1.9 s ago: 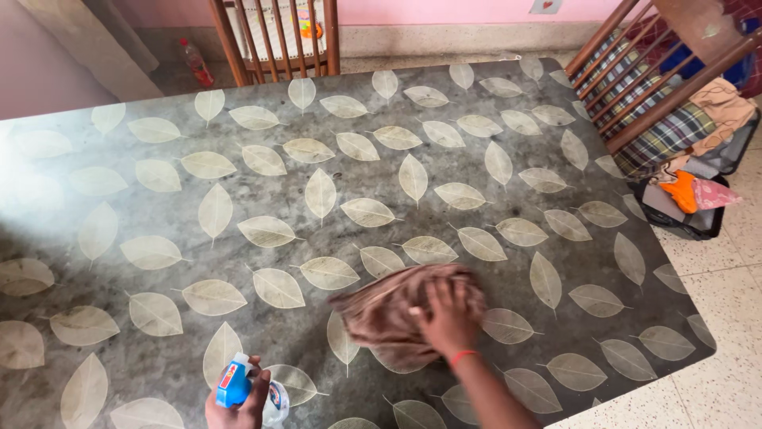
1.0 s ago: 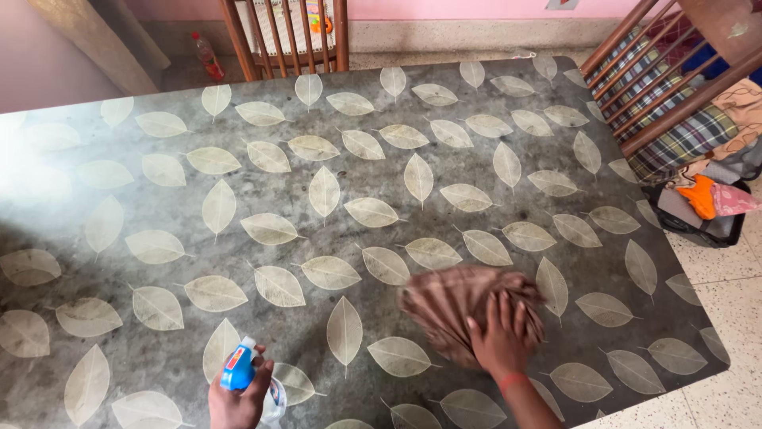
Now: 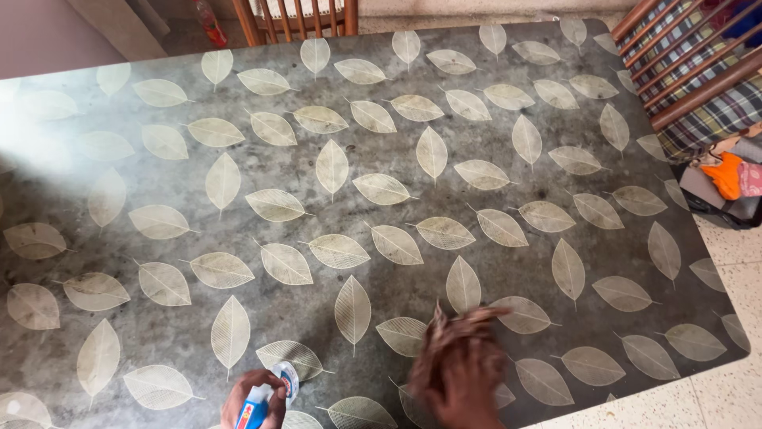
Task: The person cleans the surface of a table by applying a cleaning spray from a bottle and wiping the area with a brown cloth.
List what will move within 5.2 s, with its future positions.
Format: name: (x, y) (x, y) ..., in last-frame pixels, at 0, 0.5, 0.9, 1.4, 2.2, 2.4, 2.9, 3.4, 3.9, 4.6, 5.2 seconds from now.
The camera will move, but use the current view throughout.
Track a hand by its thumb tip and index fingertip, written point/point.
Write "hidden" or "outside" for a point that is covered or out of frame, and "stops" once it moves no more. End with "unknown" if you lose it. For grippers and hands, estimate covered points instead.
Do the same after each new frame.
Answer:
spray bottle with blue nozzle: (264, 402) (260, 399) (268, 393) (263, 394) (259, 395) (258, 395) (279, 388) (372, 382) (369, 416) (327, 403) (312, 412)
brown cloth: (458, 357) (467, 285) (430, 352) (526, 283) (521, 337) (441, 379) (555, 320) (504, 298) (515, 357) (513, 310) (506, 207)
left hand: (284, 387)/(270, 379) (276, 386)/(262, 382) (280, 384)/(265, 376) (267, 380)/(254, 376) (272, 375)/(257, 373) (270, 375)/(254, 373) (284, 369)/(269, 364) (391, 381)/(378, 361) (379, 416)/(373, 393) (346, 382)/(331, 374) (323, 397)/(313, 393)
right hand: (429, 382)/(448, 339) (470, 295)/(489, 262) (411, 377)/(415, 333) (516, 309)/(542, 279) (494, 364)/(526, 331) (414, 414)/(435, 362) (555, 327)/(585, 303) (507, 304)/(521, 273) (496, 389)/(498, 341) (479, 327)/(505, 283) (516, 206)/(525, 183)

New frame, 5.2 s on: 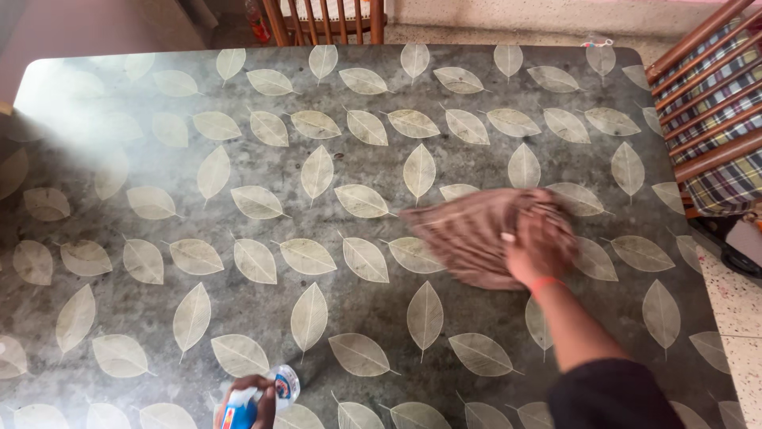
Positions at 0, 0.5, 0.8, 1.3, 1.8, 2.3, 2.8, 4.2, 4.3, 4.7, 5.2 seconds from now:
spray bottle with blue nozzle: (257, 399) (264, 405) (258, 399) (261, 401) (256, 406) (262, 400) (256, 403) (193, 410) (193, 412) (170, 398) (82, 422)
brown cloth: (494, 236) (407, 336) (461, 267) (429, 383) (495, 355) (402, 349) (420, 407) (426, 376) (389, 392) (329, 323) (292, 384)
left hand: (271, 387)/(263, 382) (273, 392)/(265, 388) (270, 390)/(263, 382) (274, 389)/(268, 381) (275, 391)/(268, 382) (281, 389)/(271, 377) (276, 390)/(267, 381) (217, 401)/(210, 389) (216, 402)/(210, 390) (195, 391)/(196, 378) outside/(95, 408)
right hand: (503, 237)/(518, 215) (381, 365)/(393, 325) (461, 275)/(490, 248) (400, 424)/(416, 365) (466, 376)/(502, 343) (385, 366)/(409, 324) outside/(413, 381) (401, 391)/(420, 353) (361, 420)/(371, 379) (326, 324)/(349, 291) (253, 421)/(289, 375)

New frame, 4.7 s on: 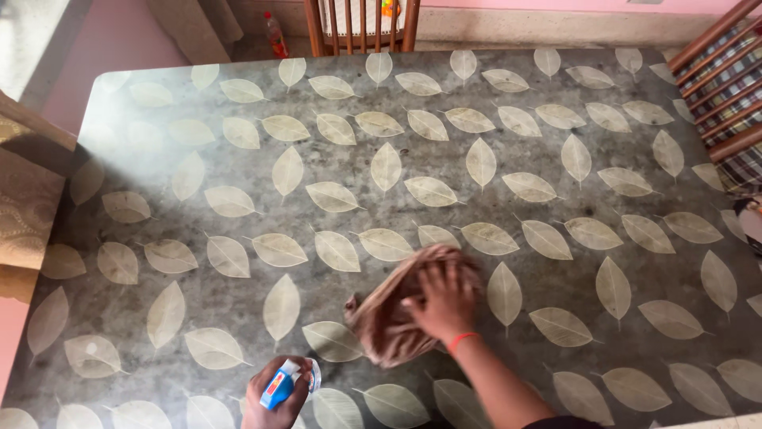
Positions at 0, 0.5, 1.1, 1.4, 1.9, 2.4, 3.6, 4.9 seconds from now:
spray bottle with blue nozzle: (286, 384) (200, 417) (136, 409) (136, 390) (117, 355) stops
brown cloth: (411, 305) (380, 368) (325, 388) (314, 317) (248, 360) (322, 402) (349, 336) (324, 330)
left hand: (308, 375)/(305, 363) (210, 424)/(210, 403) (149, 411)/(151, 387) (155, 391)/(151, 373) (141, 349)/(137, 336) stops
right hand: (409, 305)/(424, 273) (348, 407)/(373, 360) outside/(304, 379) (319, 327)/(342, 291) (231, 396)/(247, 347) (280, 422)/(303, 365) (340, 346)/(376, 313) (327, 343)/(355, 306)

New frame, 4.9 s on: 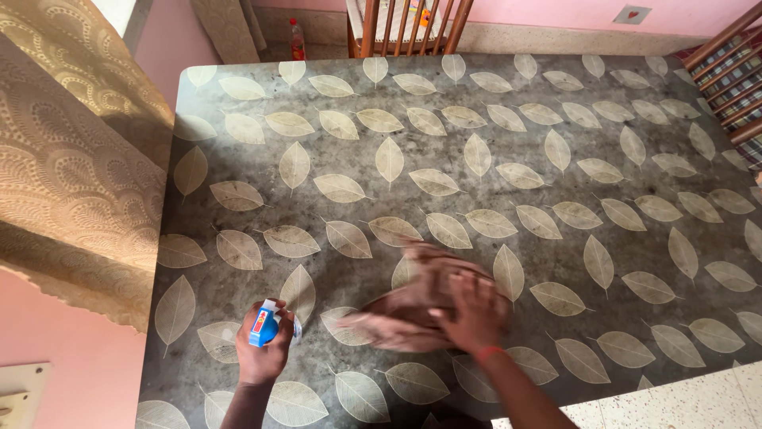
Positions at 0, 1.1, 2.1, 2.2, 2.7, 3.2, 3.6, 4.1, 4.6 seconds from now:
spray bottle with blue nozzle: (270, 324) (272, 325) (268, 327) (268, 325) (272, 326) (272, 326) (269, 326) (269, 327) (343, 328)
brown cloth: (429, 304) (476, 361) (432, 327) (446, 304) (435, 356) (492, 319) (402, 322) (502, 337) (485, 303)
left hand: (289, 316)/(280, 306) (289, 317)/(281, 306) (286, 316)/(278, 306) (286, 316)/(278, 306) (289, 315)/(279, 305) (291, 314)/(281, 303) (289, 316)/(279, 306) (288, 314)/(278, 306) (355, 318)/(347, 310)
right hand: (436, 315)/(454, 281) (440, 385)/(462, 336) (409, 348)/(437, 298) (432, 321)/(462, 280) (405, 399)/(421, 336) (478, 348)/(512, 311) (379, 345)/(402, 293) (489, 367)/(531, 330) (484, 301)/(515, 269)

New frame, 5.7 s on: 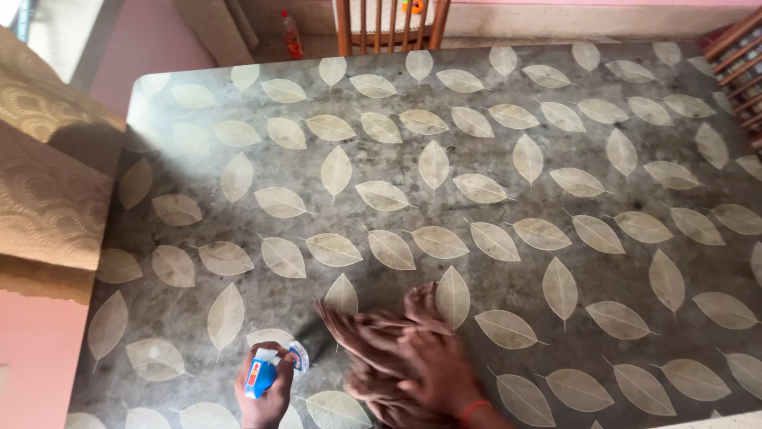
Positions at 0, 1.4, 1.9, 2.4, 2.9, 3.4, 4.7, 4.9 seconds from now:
spray bottle with blue nozzle: (269, 371) (273, 366) (275, 365) (273, 366) (272, 364) (267, 366) (264, 358) (261, 340)
brown cloth: (393, 355) (405, 314) (503, 318) (397, 353) (451, 327) (461, 377) (407, 376) (494, 346)
left hand: (288, 356)/(279, 350) (292, 355)/(284, 348) (294, 352)/(285, 345) (291, 354)/(283, 348) (292, 355)/(283, 348) (291, 356)/(277, 351) (287, 349)/(277, 333) (281, 330)/(273, 317)
right hand: (402, 382)/(406, 337) (378, 327)/(396, 290) (484, 311)/(511, 284) (383, 394)/(380, 346) (403, 331)/(442, 304) (444, 395)/(471, 355) (399, 402)/(402, 355) (474, 342)/(497, 307)

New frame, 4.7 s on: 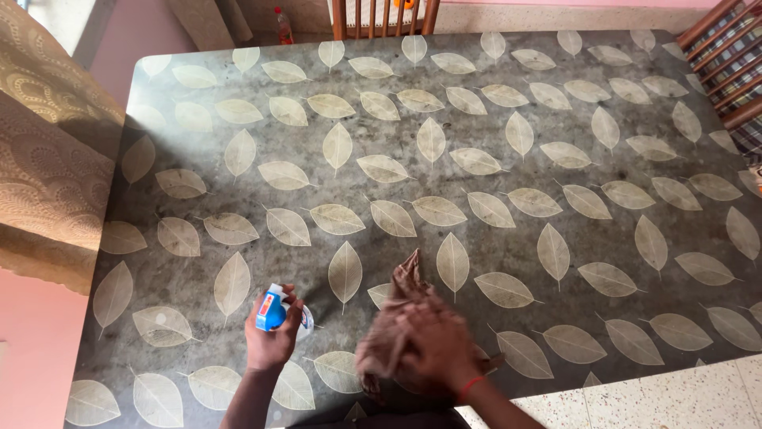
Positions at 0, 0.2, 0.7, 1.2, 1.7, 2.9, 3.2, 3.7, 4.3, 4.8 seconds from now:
spray bottle with blue nozzle: (277, 312) (273, 296) (280, 280) (283, 276) (279, 278) (319, 271) (323, 264) (316, 265) stops
brown cloth: (411, 331) (489, 301) (408, 315) (424, 279) (485, 271) (432, 319) (416, 272) (467, 290) (499, 245) (439, 293)
left hand: (299, 303)/(289, 289) (292, 287)/(284, 276) (301, 271)/(289, 261) (304, 268)/(292, 259) (300, 271)/(287, 260) (337, 278)/(339, 263) (340, 270)/(341, 256) (339, 268)/(336, 256) stops
right hand: (404, 354)/(405, 313) (471, 298)/(491, 266) (402, 343)/(398, 305) (385, 292)/(406, 260) (463, 280)/(491, 251) (399, 340)/(408, 308) (409, 267)/(416, 240) (438, 301)/(466, 265) (506, 244)/(540, 227) (405, 302)/(434, 266)

